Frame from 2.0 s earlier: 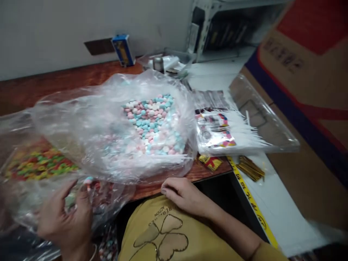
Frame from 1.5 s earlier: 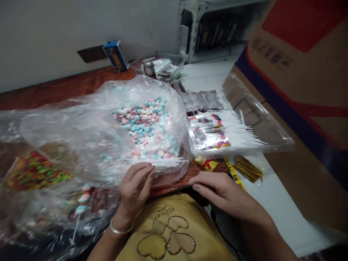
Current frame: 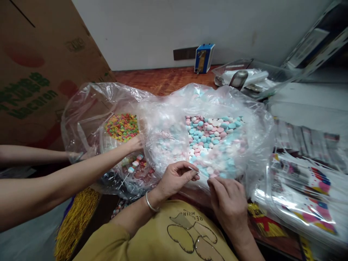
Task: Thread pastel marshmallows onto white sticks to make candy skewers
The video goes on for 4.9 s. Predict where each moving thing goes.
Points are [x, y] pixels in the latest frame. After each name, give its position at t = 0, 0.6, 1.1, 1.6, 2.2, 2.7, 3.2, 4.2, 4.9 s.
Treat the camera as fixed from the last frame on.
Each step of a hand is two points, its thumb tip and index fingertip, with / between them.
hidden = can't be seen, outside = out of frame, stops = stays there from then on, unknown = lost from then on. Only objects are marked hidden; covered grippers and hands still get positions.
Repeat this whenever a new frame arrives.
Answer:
white skewer stick: [203, 175] [219, 183] [214, 164] [214, 169] [220, 165] [208, 163] [203, 163] [208, 161] [219, 162]
blue marshmallow: hidden hidden hidden hidden [217, 126] [201, 148] [198, 152] [206, 155] [219, 157]
left hand: [199, 171]/[198, 171] [211, 191]/[225, 191] [199, 136]/[202, 130] unknown
right hand: [214, 183]/[207, 180] [217, 160]/[209, 157] [213, 162]/[202, 159] [214, 167]/[201, 165] [220, 170]/[214, 159] [212, 174]/[205, 160] [207, 176]/[201, 162] [209, 163]/[207, 163] [220, 167]/[216, 167]

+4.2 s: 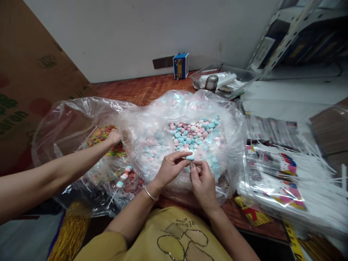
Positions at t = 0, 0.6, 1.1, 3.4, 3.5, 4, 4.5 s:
white skewer stick: [192, 163] [203, 162] [206, 164] hidden [182, 174] [155, 178] [162, 180]
blue marshmallow: [190, 157] [201, 157] [206, 156] hidden [178, 164] [152, 173] [158, 174]
striped gummy ring: hidden hidden hidden hidden hidden [129, 163] [153, 168]
left hand: [191, 161]/[192, 152] [185, 126]/[188, 123] [189, 143]/[191, 135] [128, 146]/[131, 145] [128, 147]/[131, 145] [128, 160]/[126, 155] [155, 170]/[152, 164]
right hand: [193, 165]/[192, 165] [203, 167]/[201, 167] [203, 169]/[203, 163] unknown

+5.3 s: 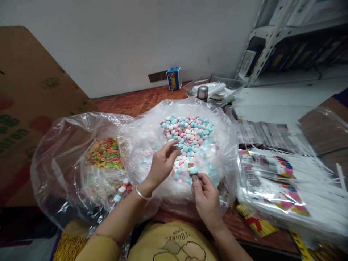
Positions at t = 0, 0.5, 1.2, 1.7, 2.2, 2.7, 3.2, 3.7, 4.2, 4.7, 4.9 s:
white skewer stick: [194, 175] [203, 170] [201, 172] [199, 173] [200, 173] [200, 173] [209, 177] [198, 175] stops
blue marshmallow: [193, 171] [202, 167] [200, 168] [198, 169] [199, 168] [199, 169] [207, 172] [197, 170] stops
striped gummy ring: [191, 165] [200, 161] [198, 163] [196, 163] [197, 163] [197, 163] [205, 166] [194, 164] stops
pale blue marshmallow: hidden hidden hidden hidden hidden hidden [203, 130] [187, 149] [188, 151] [189, 153] [189, 156]
left hand: [180, 151]/[180, 142] [187, 141]/[190, 138] [196, 125]/[196, 124] [207, 122]/[205, 126] [207, 127]/[208, 128] [201, 135]/[204, 133] [206, 134]/[204, 129] [191, 150]/[185, 148] [189, 153]/[185, 150] [190, 156]/[185, 151] [192, 158]/[189, 154]
right hand: [193, 177]/[190, 180] [203, 173]/[198, 177] [202, 174]/[197, 180] [199, 174]/[196, 180] [200, 174]/[197, 181] [200, 174]/[197, 181] [208, 179]/[203, 180] [199, 177]/[196, 184] [197, 178]/[195, 184] stops

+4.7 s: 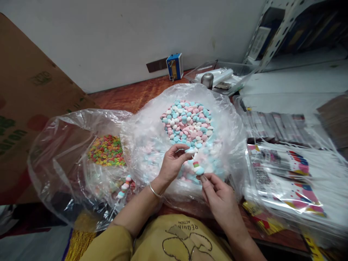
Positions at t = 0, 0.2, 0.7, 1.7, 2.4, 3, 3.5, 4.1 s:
white skewer stick: [201, 175] [200, 176] [196, 172] [171, 174] [159, 176] [162, 177] [158, 180] [151, 188]
blue marshmallow: [199, 170] [199, 170] [195, 168] [170, 170] [157, 172] [160, 174] [156, 176] [148, 184]
striped gummy ring: [196, 164] [196, 164] [192, 162] hidden [155, 167] [157, 168] [152, 170] [144, 179]
pale blue marshmallow: [191, 151] [192, 154] [190, 155] [160, 163] [152, 161] [154, 162] [150, 165] [141, 175]
striped gummy ring: hidden hidden hidden hidden hidden hidden [118, 154] [130, 170]
left hand: [193, 154]/[188, 149] [195, 157]/[191, 152] [188, 146]/[185, 149] [142, 165]/[160, 158] [120, 162]/[126, 159] [124, 156]/[127, 155] [123, 156]/[123, 152] [132, 174]/[132, 167]
right hand: [200, 176]/[199, 184] [200, 175]/[198, 185] [196, 175]/[193, 177] [166, 182]/[173, 174] [154, 184]/[163, 183] [158, 186]/[164, 184] [156, 188]/[159, 188] [152, 196]/[153, 203]

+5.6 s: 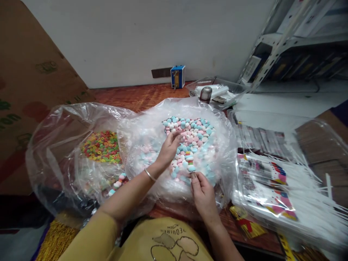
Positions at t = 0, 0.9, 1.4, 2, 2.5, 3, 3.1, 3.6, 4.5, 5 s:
white skewer stick: [192, 173] [198, 174] [202, 175] [207, 171] [205, 169] [194, 178] [192, 179] [191, 178] [185, 176] [186, 178]
blue marshmallow: [191, 168] [196, 170] [199, 171] [205, 165] [204, 163] [193, 174] [191, 176] [190, 176] [185, 173] [186, 176]
striped gummy ring: [190, 163] [196, 164] [200, 165] [206, 158] [204, 156] [191, 168] [188, 169] [188, 169] [183, 167] [184, 170]
pale blue marshmallow: [189, 158] [194, 160] [198, 160] [205, 153] [204, 152] [189, 163] [186, 164] [186, 164] [182, 162] [183, 164]
striped gummy ring: [188, 153] [194, 154] [198, 154] [206, 147] [205, 145] [187, 158] [184, 158] [183, 158] [180, 156] hidden
white marshmallow: hidden hidden [183, 133] [196, 165] [194, 167] [181, 152] [181, 152] [180, 152] [180, 152] [182, 156]
left hand: [182, 137]/[184, 137] [188, 138]/[187, 139] [188, 138]/[186, 136] [202, 170]/[200, 164] [200, 173]/[197, 164] [184, 153]/[180, 149] [183, 153]/[179, 149] [182, 153]/[179, 150] [180, 145]/[178, 148] [183, 150]/[184, 150]
right hand: [192, 174]/[189, 183] [199, 177]/[193, 182] [203, 179]/[197, 184] [199, 171]/[199, 175] [197, 170]/[197, 170] [196, 182]/[190, 183] [194, 184]/[187, 185] [193, 183]/[186, 185] [186, 181]/[182, 186] [185, 182]/[182, 185]

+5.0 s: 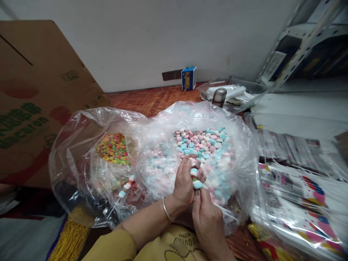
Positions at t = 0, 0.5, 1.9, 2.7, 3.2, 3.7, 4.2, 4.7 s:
white skewer stick: [198, 188] [194, 183] [126, 189] stops
blue marshmallow: [197, 185] [193, 179] [123, 194] [123, 194] [123, 194] hidden hidden hidden
striped gummy ring: [195, 178] [190, 173] hidden hidden hidden hidden hidden hidden
pale blue marshmallow: [194, 172] [189, 168] [128, 186] [128, 186] [128, 186] hidden hidden hidden
white marshmallow: [192, 162] [186, 158] [132, 179] stops
white skewer stick: hidden hidden hidden [195, 200] [193, 200] [215, 179] [219, 185] [216, 190]
left hand: [195, 158]/[196, 157] [183, 156]/[182, 148] [125, 171]/[125, 165] [186, 196]/[190, 194] [187, 197]/[185, 185] [188, 152]/[194, 153] [190, 151]/[192, 151] [192, 165]/[191, 163]
right hand: [197, 193]/[192, 194] [192, 199]/[191, 189] [214, 224]/[207, 222] [209, 205]/[201, 201] [204, 206]/[199, 203] [220, 197]/[216, 188] [221, 196]/[216, 189] [217, 196]/[213, 191]

